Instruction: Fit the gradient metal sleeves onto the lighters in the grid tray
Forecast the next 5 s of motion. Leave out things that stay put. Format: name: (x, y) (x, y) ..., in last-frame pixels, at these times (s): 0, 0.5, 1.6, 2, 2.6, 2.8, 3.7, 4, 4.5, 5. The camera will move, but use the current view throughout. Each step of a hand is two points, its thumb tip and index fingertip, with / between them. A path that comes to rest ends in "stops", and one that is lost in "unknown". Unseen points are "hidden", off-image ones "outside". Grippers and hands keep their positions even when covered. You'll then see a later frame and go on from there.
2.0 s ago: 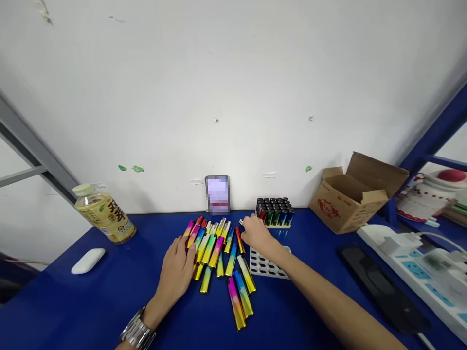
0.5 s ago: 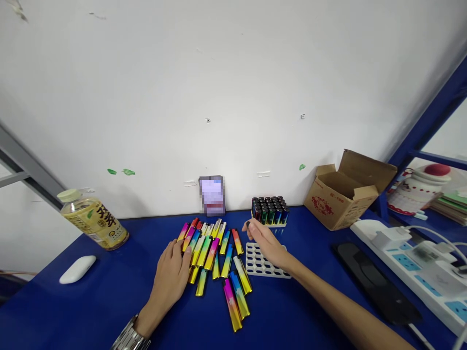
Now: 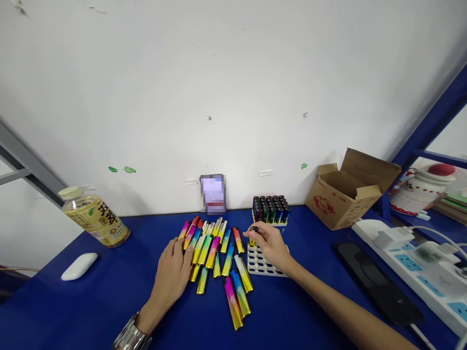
white grid tray: (266, 261) (276, 239) (269, 243) stops
red-gold gradient lighter: (238, 240) (238, 240) (249, 224) (271, 224) (272, 225) (270, 226) (254, 228) stops
silver-gold gradient lighter: (244, 273) (244, 273) (244, 273) (244, 273) (244, 273) (244, 273) (244, 273) (244, 273) (247, 253) (276, 226)
right hand: (250, 231)/(249, 237) (248, 230)/(242, 221) (244, 226)/(245, 228) (263, 222)/(265, 222) (271, 210)/(274, 231) (270, 208)/(266, 230) (257, 228)/(257, 233) (248, 239)/(265, 246) (247, 262)/(252, 264) (274, 209)/(275, 230)

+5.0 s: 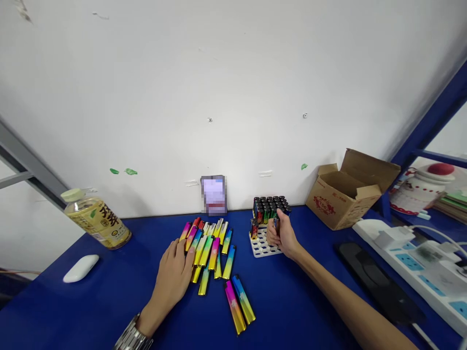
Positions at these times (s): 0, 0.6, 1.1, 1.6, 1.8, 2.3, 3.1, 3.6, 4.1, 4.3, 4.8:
silver-gold gradient lighter: (277, 227) (272, 227) (257, 233) (255, 235) (255, 235) (255, 235) (255, 235) (255, 235) hidden hidden hidden
blue-gold gradient lighter: (229, 262) (229, 262) (229, 262) (229, 262) (231, 261) (240, 247) (278, 228) (267, 230) (256, 236) (256, 240) (255, 240)
blue-gold gradient lighter: (244, 300) (244, 300) (244, 300) (244, 300) (244, 300) (244, 300) (244, 300) (244, 300) (244, 300) (244, 300) (258, 299)
right hand: (275, 209)/(276, 231) (273, 211)/(266, 229) (260, 228)/(258, 232) (246, 245)/(252, 250) (228, 265)/(231, 266) (235, 251)/(234, 233) (276, 215)/(278, 231) (264, 227)/(263, 232) (263, 233)/(257, 235) (259, 238)/(267, 247) (250, 299)/(259, 295)

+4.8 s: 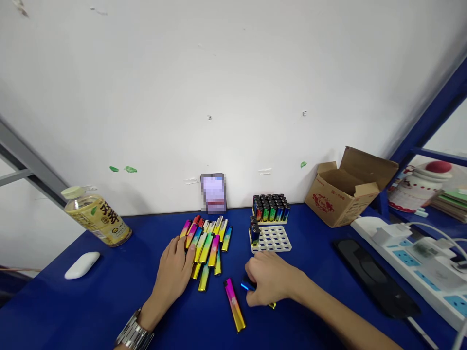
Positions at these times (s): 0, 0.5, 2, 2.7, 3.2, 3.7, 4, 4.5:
blue-gold gradient lighter: (257, 294) (278, 217) (263, 245) (255, 242) stops
pink-gold gradient lighter: (235, 304) (235, 304) (235, 304) (235, 304) (274, 234) (285, 226) (283, 225) (280, 226)
right hand: (250, 294)/(258, 290) (284, 211)/(280, 210) (263, 234)/(267, 247) (227, 295)/(246, 286) (268, 234)/(266, 233) (276, 222)/(286, 233) (274, 224)/(284, 233) (272, 224)/(283, 235)

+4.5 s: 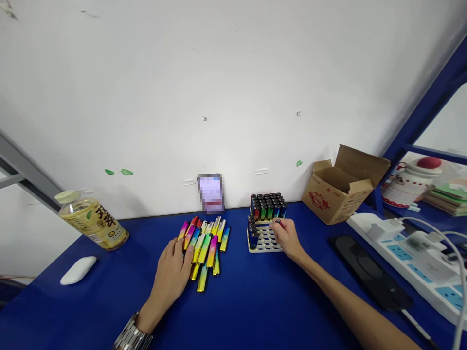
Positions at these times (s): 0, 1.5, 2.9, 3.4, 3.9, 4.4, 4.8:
white grid tray: (267, 239) (267, 239) (251, 252) stops
pink-gold gradient lighter: (277, 225) (259, 225) (242, 235) stops
silver-gold gradient lighter: hidden hidden hidden hidden (244, 238) (259, 228) (260, 234)
pink-gold gradient lighter: (189, 235) (189, 235) (192, 229) (196, 217) (228, 231) (217, 227) (215, 229)
left hand: (190, 246)/(187, 239) (191, 246)/(187, 239) (195, 236)/(196, 236) (204, 220)/(203, 212) (238, 231)/(236, 224) (215, 209)/(222, 234) (216, 213)/(215, 234)
right hand: (269, 223)/(280, 233) (267, 238)/(263, 239) (260, 241)/(257, 248) (258, 236)/(252, 240) (238, 251)/(237, 245) (259, 234)/(260, 236) (250, 236)/(263, 242)

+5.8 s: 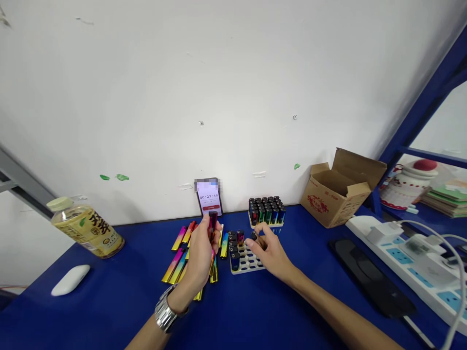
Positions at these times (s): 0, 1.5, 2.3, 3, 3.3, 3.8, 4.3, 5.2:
silver-gold gradient lighter: (257, 240) (242, 248) hidden hidden hidden hidden hidden hidden
pink-gold gradient lighter: (212, 227) (250, 233) (247, 247) (244, 249) stops
pink-gold gradient lighter: (210, 258) (210, 258) (215, 250) (248, 246) (272, 227) (263, 238) (271, 244) (254, 244)
green-gold gradient lighter: hidden hidden hidden (238, 241) (231, 230) (216, 240) (214, 236) (214, 231)
left hand: (208, 212)/(220, 228) (215, 223)/(216, 230) (210, 253)/(212, 256) (243, 244)/(244, 248) (239, 229)/(240, 232) (217, 227)/(212, 248) (212, 220)/(216, 244) (211, 213)/(223, 232)
right hand: (247, 240)/(255, 244) (260, 235)/(255, 233) (246, 247)/(242, 248) (246, 249)/(239, 245) (269, 224)/(264, 227) (258, 233)/(256, 241) (268, 225)/(268, 253) (256, 233)/(251, 246)

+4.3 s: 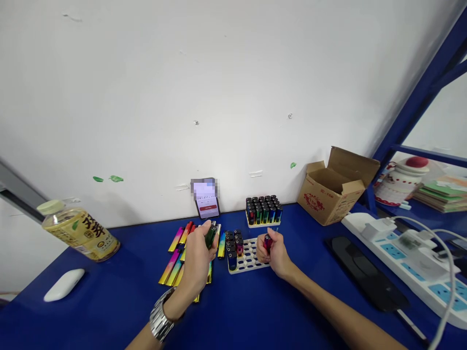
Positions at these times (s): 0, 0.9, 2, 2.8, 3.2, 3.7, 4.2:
pink-gold gradient lighter: (268, 243) (251, 243) (241, 252) (241, 254) (241, 255) hidden hidden
green-gold gradient lighter: (210, 236) (210, 231) (228, 232) (236, 243) (255, 252) (242, 259) (243, 261)
blue-gold gradient lighter: (209, 273) (209, 273) hidden hidden hidden (214, 263) (211, 249)
left hand: (208, 220)/(213, 245) (207, 213)/(220, 232) (239, 234)/(234, 232) (248, 247)/(240, 245) (224, 235)/(219, 247) (213, 269)/(206, 271) (212, 255)/(212, 243)
right hand: (265, 225)/(265, 252) (253, 232)/(248, 245) (240, 253)/(243, 263) (254, 249)/(249, 238) (265, 240)/(260, 242) (241, 261)/(240, 251) (238, 261)/(237, 257)

